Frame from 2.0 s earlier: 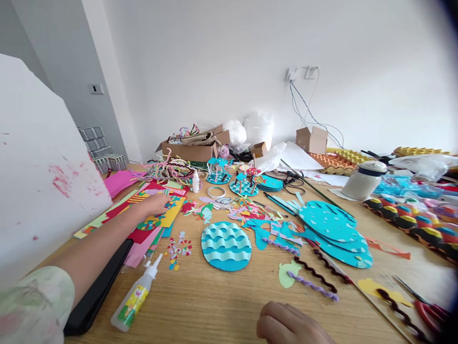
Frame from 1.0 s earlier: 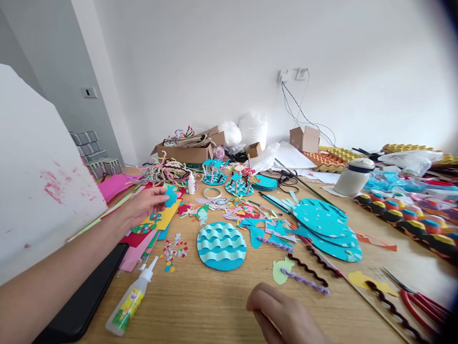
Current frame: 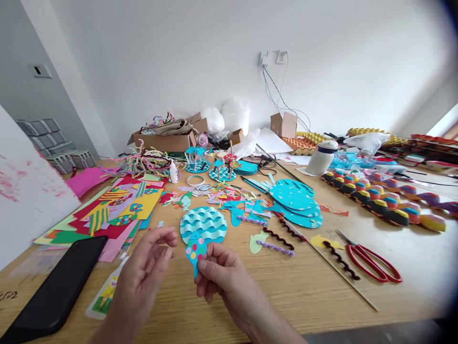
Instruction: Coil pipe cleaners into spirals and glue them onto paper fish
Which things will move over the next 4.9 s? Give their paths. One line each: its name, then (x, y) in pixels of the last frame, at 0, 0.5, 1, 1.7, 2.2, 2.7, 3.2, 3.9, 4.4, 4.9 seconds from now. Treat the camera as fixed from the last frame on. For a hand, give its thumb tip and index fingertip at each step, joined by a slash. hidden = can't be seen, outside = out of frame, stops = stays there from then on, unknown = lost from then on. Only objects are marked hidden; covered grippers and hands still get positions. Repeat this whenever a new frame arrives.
blue paper fish with colorful dots: (196, 253) (192, 260) (194, 260) (195, 259) (197, 260) (197, 254) (199, 257) (209, 266) (207, 275) (201, 280)
left hand: (166, 247)/(173, 233) (194, 251)/(195, 238) (193, 247)/(194, 236) (193, 255)/(199, 244) (195, 259)/(206, 248) (189, 256)/(195, 244) (194, 258)/(198, 253) (197, 266)/(209, 252) (196, 275)/(206, 278) (198, 272)/(204, 263)
right hand: (195, 259)/(202, 264) (195, 271)/(200, 276) (200, 267)/(204, 277) (204, 259)/(201, 264) (206, 259)/(201, 267) (206, 261)/(201, 262) (205, 268)/(198, 272) (218, 272)/(212, 271) (217, 286)/(210, 284) (280, 257)/(273, 259)

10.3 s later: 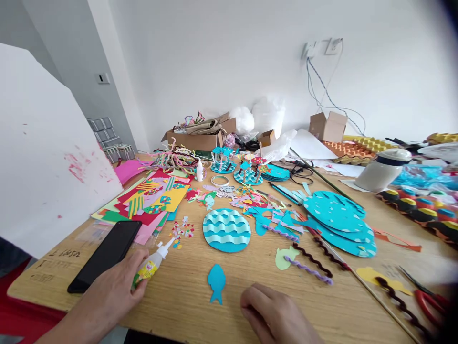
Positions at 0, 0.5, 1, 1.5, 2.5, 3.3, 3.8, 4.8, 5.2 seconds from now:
blue paper fish with colorful dots: (216, 282) (216, 282) (216, 282) (217, 281) (222, 301) (227, 313) (225, 313) (198, 281) (206, 263)
glue bottle with yellow label: (150, 266) (163, 264) (254, 233) (250, 245) (261, 240) stops
left hand: (138, 276)/(150, 261) (155, 279)/(156, 259) (198, 266)/(213, 257) (203, 291)/(217, 278) (227, 342)/(231, 310) (222, 342)/(235, 314) (218, 343)/(231, 317) (199, 269)/(197, 274) (207, 264)/(205, 259)
right hand: (246, 304)/(243, 317) (185, 276)/(173, 264) (238, 245)/(243, 229) (241, 249)/(245, 242) (257, 239)/(257, 233) stops

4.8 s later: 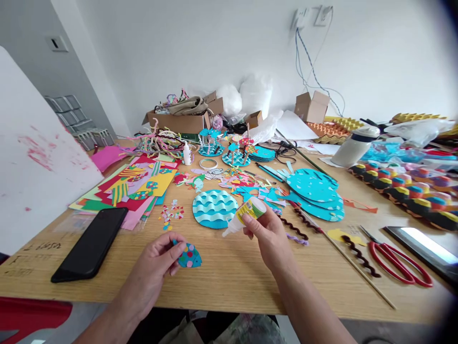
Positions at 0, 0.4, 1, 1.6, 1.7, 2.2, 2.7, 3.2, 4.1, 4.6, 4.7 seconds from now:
blue paper fish with colorful dots: (188, 255) (196, 239) (200, 232) (197, 235) (196, 237) (200, 236) (203, 237) (204, 261) (203, 265) stops
glue bottle with yellow label: (246, 214) (247, 213) (248, 214) (248, 215) (248, 215) (248, 215) (250, 213) (249, 224) (238, 231) (238, 236) (238, 237)
left hand: (189, 245)/(187, 249) (196, 239)/(195, 236) (200, 234)/(198, 233) (200, 227)/(197, 231) (201, 229)/(196, 236) (198, 227)/(200, 232) (203, 233)/(202, 232) (209, 251)/(208, 249) (201, 255)/(202, 260) stops
right hand: (242, 214)/(244, 209) (243, 214)/(244, 209) (243, 214)/(244, 210) (244, 215)/(244, 212) (245, 215)/(244, 212) (245, 215)/(244, 211) (246, 213)/(247, 209) (244, 227)/(246, 221) (231, 235)/(234, 229) (229, 241)/(235, 237) (229, 242)/(234, 237)

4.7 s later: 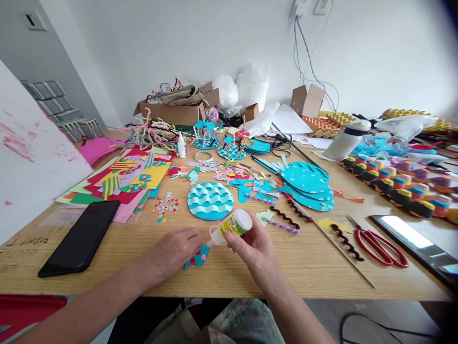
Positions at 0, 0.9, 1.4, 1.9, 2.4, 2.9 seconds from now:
glue bottle with yellow label: (233, 226) (220, 238) (218, 238) (218, 248) stops
left hand: (199, 245)/(198, 252) (194, 247)/(200, 249) (195, 257)/(197, 265) (194, 262)/(198, 266) (195, 263)/(194, 270) (194, 264)/(194, 271)
right hand: (224, 232)/(229, 227) (213, 246)/(216, 236) (210, 246)/(214, 234) (209, 260)/(212, 238) (216, 260)/(217, 237) (216, 261)/(217, 238)

